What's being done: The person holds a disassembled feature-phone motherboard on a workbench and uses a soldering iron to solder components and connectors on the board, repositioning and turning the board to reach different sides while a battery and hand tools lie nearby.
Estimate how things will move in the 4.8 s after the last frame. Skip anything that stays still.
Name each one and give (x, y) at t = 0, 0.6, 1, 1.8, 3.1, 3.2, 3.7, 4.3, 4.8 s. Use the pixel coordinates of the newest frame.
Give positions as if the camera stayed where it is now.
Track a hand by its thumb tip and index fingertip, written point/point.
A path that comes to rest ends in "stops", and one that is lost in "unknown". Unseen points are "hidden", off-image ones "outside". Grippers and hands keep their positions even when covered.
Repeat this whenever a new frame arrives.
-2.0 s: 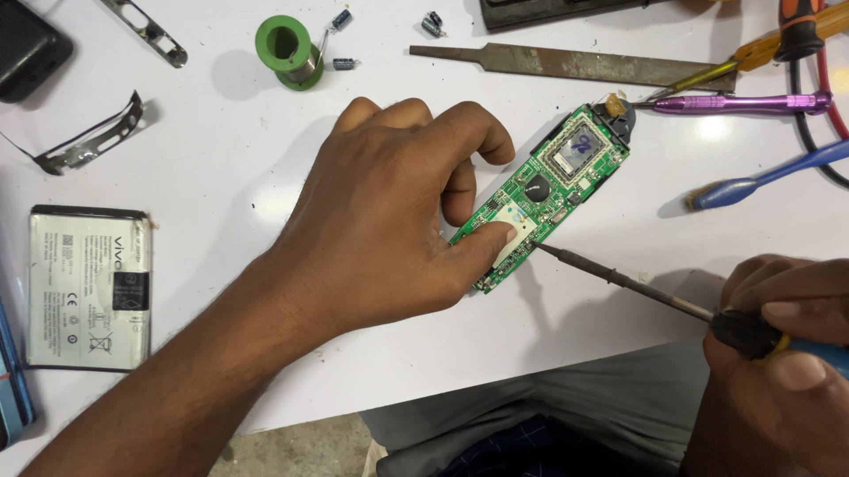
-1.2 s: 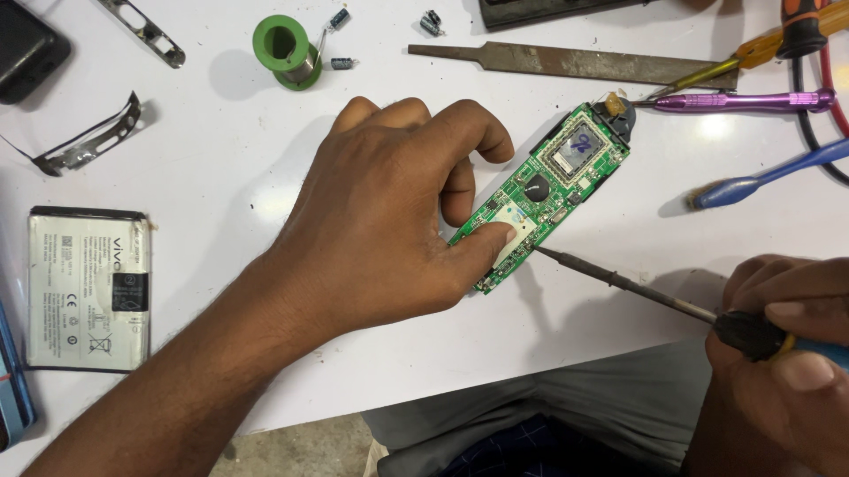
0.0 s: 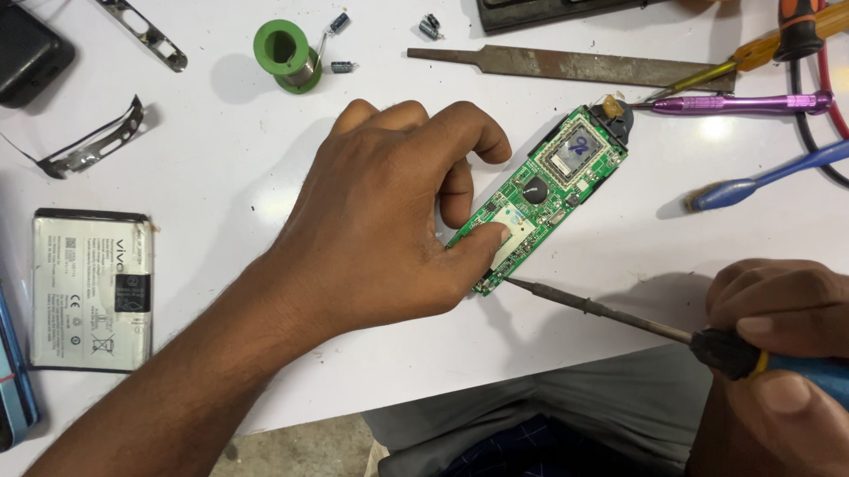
yellow and blue soldering iron: (726, 352) (711, 350) (700, 342) (702, 340) (599, 251) (607, 255) (615, 269) (656, 312) (665, 319)
left hand: (483, 243)/(495, 173) (483, 240)/(492, 173) (482, 240)/(483, 211) (482, 234)/(475, 214) (475, 223)/(477, 183) (473, 222)/(475, 185) (476, 218)/(477, 191) stops
right hand: (760, 375)/(756, 319) (753, 371)/(743, 316) (747, 352)/(735, 305) (746, 351)/(738, 298) (630, 249)/(638, 238) (630, 251)/(638, 241) (633, 269)/(642, 254) (694, 326)/(694, 298) (706, 340)/(707, 314)

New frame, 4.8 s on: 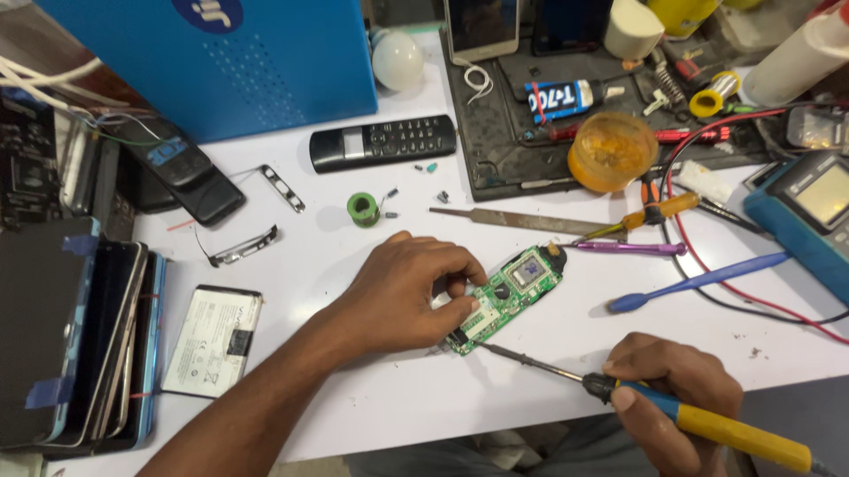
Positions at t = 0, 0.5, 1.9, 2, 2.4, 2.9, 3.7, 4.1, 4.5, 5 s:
green phone motherboard: (504, 298) (506, 298) (505, 299) (505, 298) (505, 299) (504, 299) (503, 295) (504, 288) (492, 268) (491, 266)
yellow and blue soldering iron: (601, 387) (608, 390) (615, 398) (616, 398) (622, 393) (623, 393) (616, 374) (601, 362) (579, 339) (585, 350)
left hand: (469, 307)/(474, 290) (468, 308)/(475, 291) (463, 317)/(486, 302) (472, 319)/(487, 301) (476, 320)/(486, 302) (478, 319)/(487, 301) (470, 310)/(482, 290) (478, 298)/(475, 273) (479, 276)/(457, 266) (478, 275)/(450, 265)
right hand: (627, 401)/(629, 384) (635, 398)/(629, 379) (638, 405)/(643, 382) (636, 402)/(644, 379) (652, 377)/(654, 380) (651, 388)/(650, 381) (640, 364)/(642, 359) (622, 366)/(627, 342) (598, 343)/(606, 320) (602, 353)/(608, 324)

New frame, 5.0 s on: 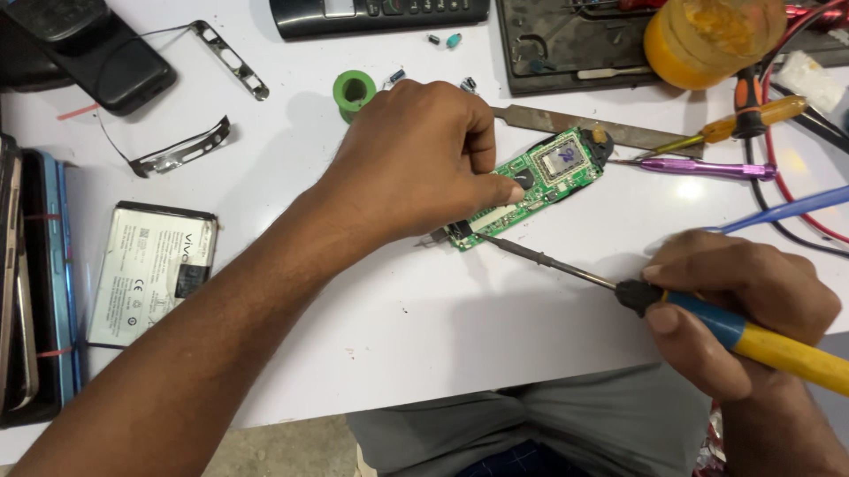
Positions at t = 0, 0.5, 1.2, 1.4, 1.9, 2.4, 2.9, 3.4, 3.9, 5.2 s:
green phone motherboard: (525, 187) (523, 189) (524, 190) (524, 190) (524, 190) (525, 191) (524, 190) (489, 206) (520, 186) (522, 189)
yellow and blue soldering iron: (639, 295) (652, 309) (644, 306) (645, 307) (644, 317) (622, 347) (608, 357) (643, 331) (674, 309) (603, 330)
left hand: (506, 198)/(470, 183) (507, 202)/(472, 185) (507, 202)/(474, 186) (505, 202)/(474, 186) (507, 203)/(476, 186) (505, 205)/(472, 190) (503, 209)/(469, 194) (515, 170)/(490, 147) (497, 145)/(478, 149) (494, 205)/(469, 192)
right hand: (665, 300)/(672, 265) (679, 299)/(688, 286) (669, 294)/(681, 281) (668, 297)/(684, 283) (666, 314)/(684, 291) (612, 354)/(657, 329) (607, 381)/(629, 356) unknown

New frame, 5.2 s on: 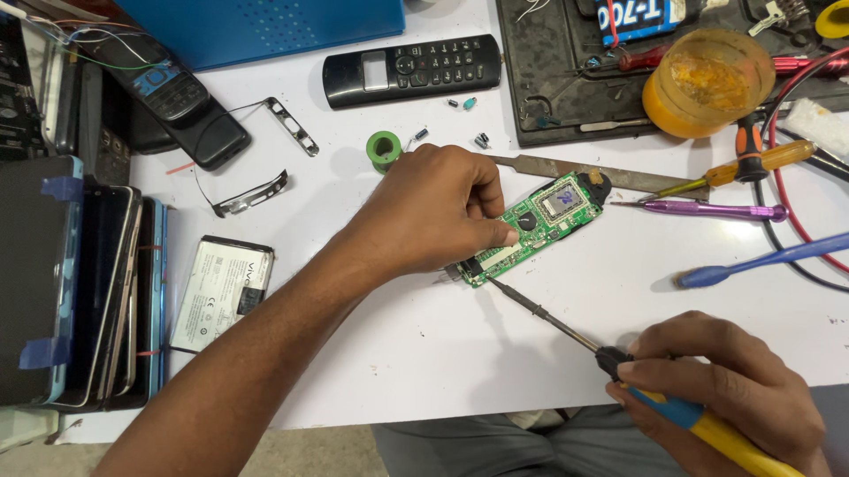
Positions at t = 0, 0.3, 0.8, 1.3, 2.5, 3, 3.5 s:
yellow and blue soldering iron: (616, 363) (613, 366) (609, 362) (613, 360) (671, 331) (760, 304) (802, 291)
left hand: (507, 241)/(484, 230) (505, 242)/(483, 232) (503, 239)/(482, 231) (502, 238)/(483, 230) (508, 231)/(490, 222) (498, 190)/(487, 199) (435, 171)/(460, 183)
right hand: (617, 399)/(629, 369) (616, 405)/(619, 379) (608, 399)/(617, 368) (605, 394)/(638, 342) (688, 347)/(710, 309) outside/(778, 317) outside/(799, 313)

